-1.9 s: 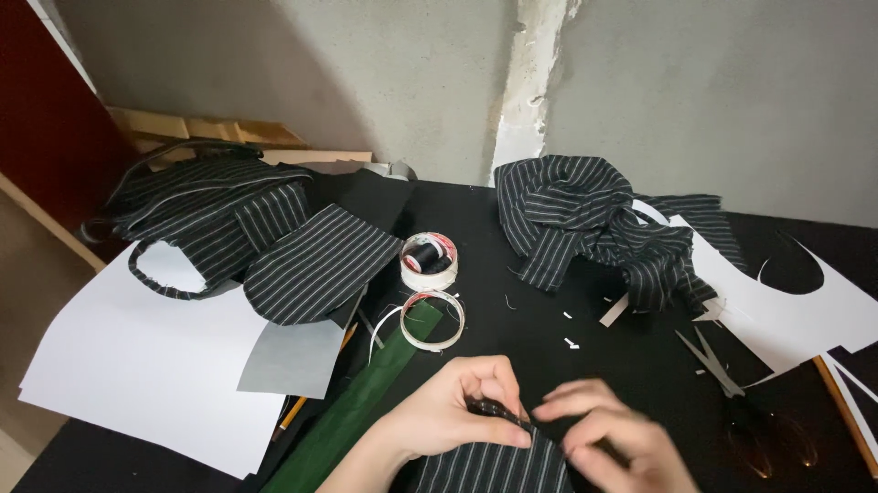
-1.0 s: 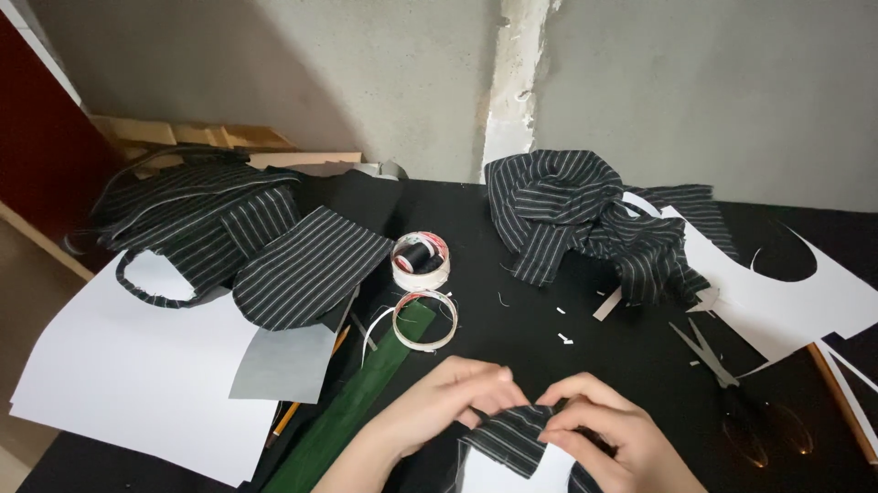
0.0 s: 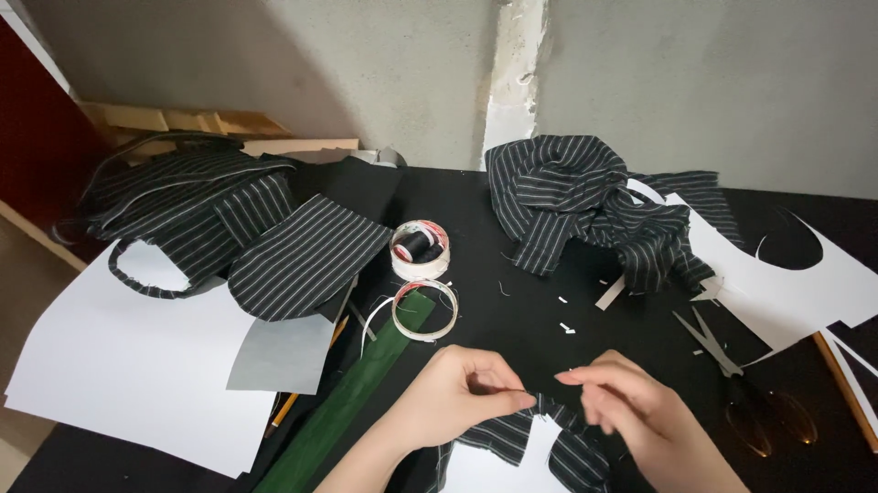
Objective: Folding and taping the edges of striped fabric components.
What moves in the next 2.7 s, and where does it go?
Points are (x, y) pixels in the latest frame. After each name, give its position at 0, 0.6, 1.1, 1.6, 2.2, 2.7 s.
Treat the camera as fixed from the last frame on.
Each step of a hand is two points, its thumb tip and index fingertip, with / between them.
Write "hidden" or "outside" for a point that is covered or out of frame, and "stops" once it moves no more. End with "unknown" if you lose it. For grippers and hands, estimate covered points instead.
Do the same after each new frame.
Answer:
striped fabric piece with white backing: (519, 455) (519, 451) (518, 451) (518, 452) (500, 439) (487, 416)
sewing needle with black thread: hidden (557, 391) (553, 394) (553, 394) (518, 357) hidden
left hand: (533, 402)/(524, 405) (530, 397)/(523, 395) (531, 398)/(527, 395) (531, 398)/(529, 395) (501, 360)/(498, 369) (472, 334)/(472, 341)
right hand: (593, 392)/(555, 385) (573, 401)/(567, 405) (570, 404)/(564, 411) (569, 404)/(562, 407) (532, 367)/(538, 373) (500, 336)/(505, 348)

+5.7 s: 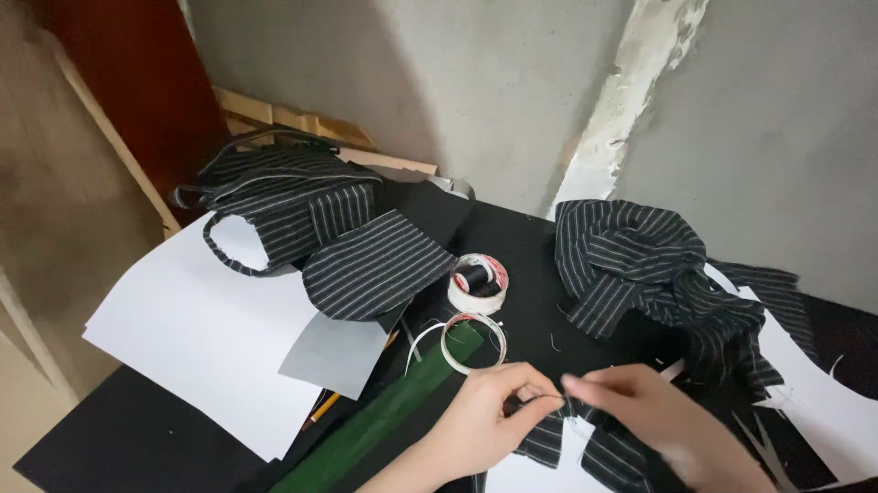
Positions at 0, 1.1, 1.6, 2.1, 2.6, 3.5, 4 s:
striped fabric piece with white backing: (551, 459) (545, 462) (541, 462) (548, 464) (550, 463) (550, 471) (560, 481)
left hand: (558, 403)/(558, 401) (545, 392)/(546, 397) (540, 392)/(540, 397) (548, 400)/(549, 403) (544, 398)/(547, 402) (555, 417)/(555, 418) (562, 432)/(562, 432)

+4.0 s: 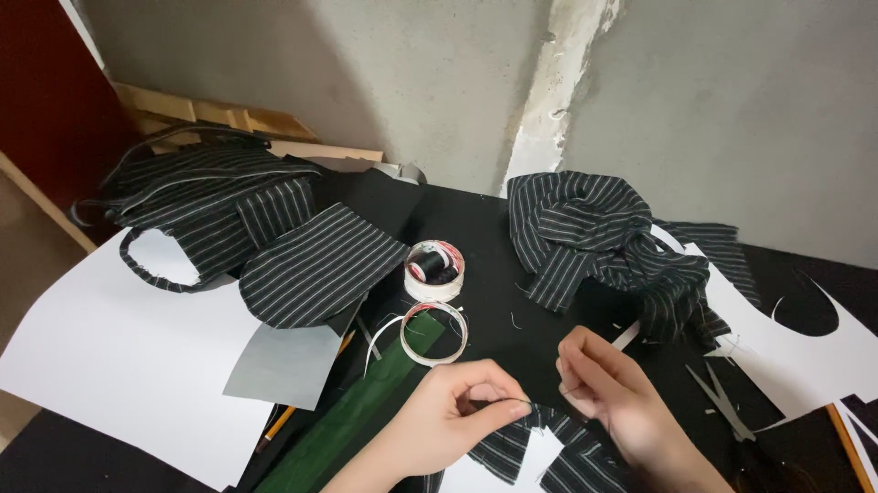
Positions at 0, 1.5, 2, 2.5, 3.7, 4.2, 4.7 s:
striped fabric piece with white backing: (528, 459) (528, 464) (493, 460) (482, 459) (526, 454) stops
left hand: (526, 409)/(526, 409) (528, 419)/(527, 406) (500, 420)/(495, 405) (495, 413)/(509, 405) (523, 395)/(541, 378) (513, 371)/(520, 360) (514, 373)/(520, 361)
right hand: (567, 347)/(575, 378) (583, 351)/(571, 364) (522, 431)/(553, 452) (523, 421)/(559, 444) (544, 391)/(566, 417) (579, 356)/(565, 366) (563, 376)/(535, 363)

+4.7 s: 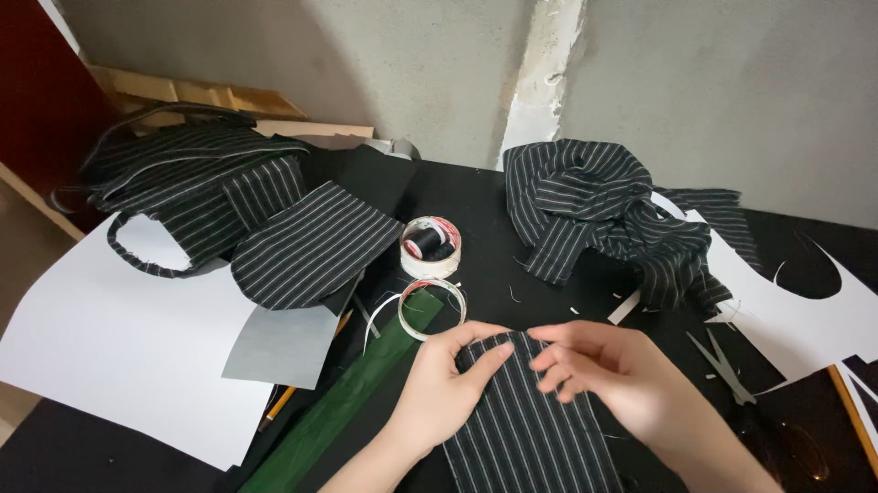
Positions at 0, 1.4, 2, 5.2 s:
striped fabric piece with white backing: (527, 422) (524, 428) (520, 430) (504, 456)
left hand: (510, 347)/(516, 335) (512, 348)/(503, 356) (511, 355)/(504, 366) (522, 410)/(511, 404)
right hand: (559, 348)/(532, 337) (546, 360)/(547, 381) (544, 367)/(545, 386) (760, 364)/(761, 357)

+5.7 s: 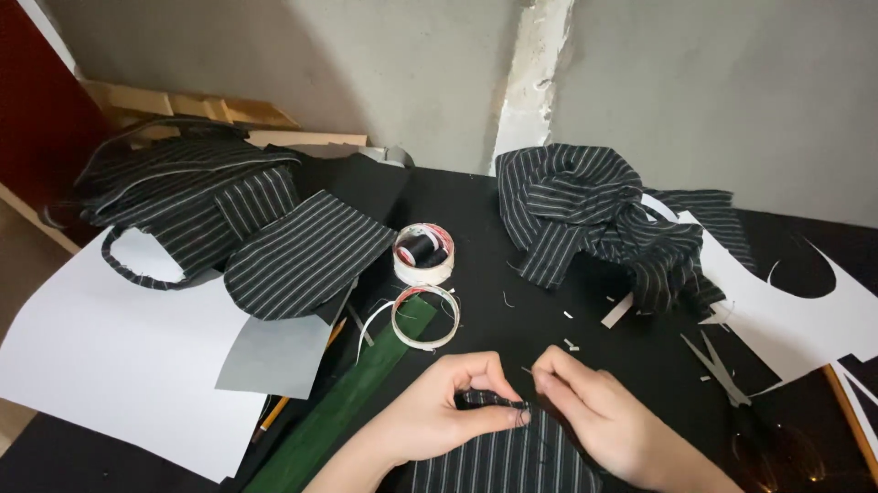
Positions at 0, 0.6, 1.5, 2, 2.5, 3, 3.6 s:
striped fabric piece with white backing: (505, 457) (505, 460) (503, 458) (516, 457) (493, 455) (493, 455) (509, 438)
sewing needle with black thread: (527, 370) (627, 288) (608, 300) (562, 311) (509, 324) (525, 321) hidden
left hand: (526, 422)/(510, 413) (527, 429)/(514, 421) (526, 429)/(517, 408) (538, 431)/(519, 402) (520, 384)/(527, 385) (524, 386)/(518, 400) (506, 374)/(503, 380)
right hand: (542, 379)/(550, 402) (631, 310)/(636, 308) (619, 315)/(612, 310) (540, 369)/(525, 381) (521, 346)/(522, 348) (537, 341)/(527, 342) (566, 351)/(539, 350)

